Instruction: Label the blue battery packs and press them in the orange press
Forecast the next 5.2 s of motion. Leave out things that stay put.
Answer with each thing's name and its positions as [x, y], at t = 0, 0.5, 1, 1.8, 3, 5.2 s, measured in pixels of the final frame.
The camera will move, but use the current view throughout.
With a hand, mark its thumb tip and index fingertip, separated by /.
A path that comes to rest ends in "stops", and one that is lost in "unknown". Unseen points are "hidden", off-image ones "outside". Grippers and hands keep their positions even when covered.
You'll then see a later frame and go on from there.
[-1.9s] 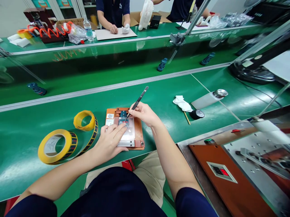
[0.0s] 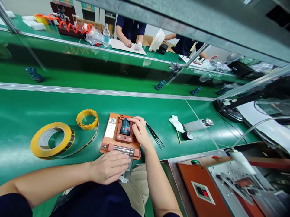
blue battery pack: [126, 127] [131, 129] [150, 137] [136, 135] [154, 135] outside
left hand: [120, 171]/[129, 167] [131, 120]/[132, 111] [153, 128]/[152, 121] [140, 121]/[137, 127] [159, 142]/[153, 115] outside
right hand: [130, 125]/[127, 121] [127, 138]/[135, 126] [154, 135]/[149, 139] [141, 136]/[132, 134] [146, 145]/[158, 131] outside

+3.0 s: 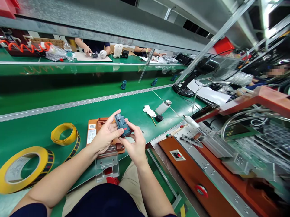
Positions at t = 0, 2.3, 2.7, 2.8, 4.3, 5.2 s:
blue battery pack: [122, 125] [217, 180] [229, 183] [230, 184] [235, 187] [234, 187]
left hand: [125, 128]/[120, 110] [226, 189]/[211, 168] [237, 195]/[220, 171] [239, 196]/[221, 171] [245, 198]/[224, 174] [245, 198]/[223, 173]
right hand: [121, 136]/[127, 121] outside outside stops

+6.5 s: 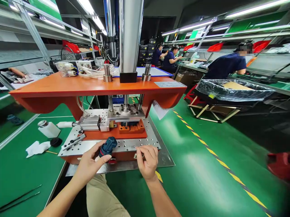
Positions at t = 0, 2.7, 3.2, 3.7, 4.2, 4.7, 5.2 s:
black tweezers: [19, 200] [19, 200] [17, 204] [27, 194] [18, 201] [9, 205] outside
blue battery pack: [108, 148] [56, 202] hidden hidden hidden hidden hidden
left hand: [109, 154]/[107, 142] outside/[49, 208] unknown

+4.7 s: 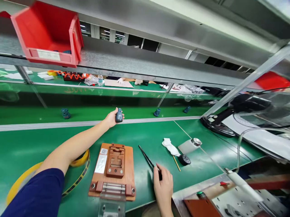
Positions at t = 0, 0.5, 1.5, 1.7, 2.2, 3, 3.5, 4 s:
black tweezers: [150, 162] [150, 167] [148, 162] [147, 162] [149, 161] [120, 153] [104, 148] [135, 144]
blue battery pack: [119, 115] [112, 152] [116, 156] stops
clear hinged jig cover: [112, 206] [112, 206] [116, 172] [113, 169] [115, 172] stops
yellow label roll with trailing strip: [26, 184] [26, 184] [26, 184] [26, 184] [26, 184] [33, 186] [32, 187] [34, 182]
left hand: [118, 108]/[123, 112] [108, 140]/[112, 143] [100, 172]/[110, 164] [111, 163]/[113, 164] [95, 146]/[87, 153] [83, 160]/[79, 162] [82, 156]/[81, 158] [92, 146]/[86, 135]
right hand: [155, 168]/[156, 164] [111, 166]/[113, 139] [150, 164]/[150, 160] [150, 168]/[152, 164] [152, 168]/[151, 166] [112, 153]/[114, 149] [97, 151]/[100, 148] [125, 148]/[127, 147]

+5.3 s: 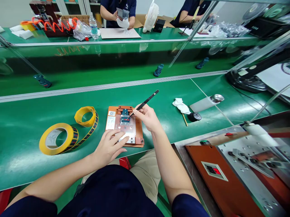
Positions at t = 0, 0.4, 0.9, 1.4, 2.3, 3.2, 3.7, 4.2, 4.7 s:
black tweezers: [143, 104] [142, 104] [165, 104] [155, 116] [158, 118] stops
blue battery pack: [125, 116] [125, 116] [125, 116] [125, 116] [124, 117] [131, 118] [136, 122] [127, 124] [134, 118]
clear hinged jig cover: [126, 130] [126, 130] [126, 130] [125, 160] [126, 157] [122, 161] stops
left hand: [124, 148]/[128, 139] [128, 144]/[129, 126] [131, 136]/[127, 113] [121, 172]/[128, 174] [128, 164]/[132, 161] [132, 110]/[133, 103] [139, 112]/[137, 107] [133, 110]/[129, 116] [136, 107]/[138, 104]
right hand: [134, 110]/[135, 110] [133, 110]/[135, 110] [153, 102]/[154, 103] [157, 120]/[158, 115] [129, 123]/[123, 122] [131, 129]/[134, 121] [143, 119]/[133, 124] [132, 124]/[126, 128] [131, 132]/[137, 116]

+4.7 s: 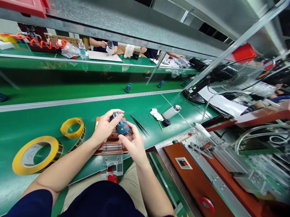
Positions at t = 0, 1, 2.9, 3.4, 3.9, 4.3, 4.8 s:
blue battery pack: [121, 124] [129, 123] [239, 205] outside outside [254, 211] [250, 206]
left hand: [122, 114]/[123, 113] [123, 117]/[125, 113] outside/[248, 204] outside/[269, 214] outside outside/[261, 208] outside/[254, 204]
right hand: [119, 135]/[124, 122] [124, 134]/[132, 123] outside unknown

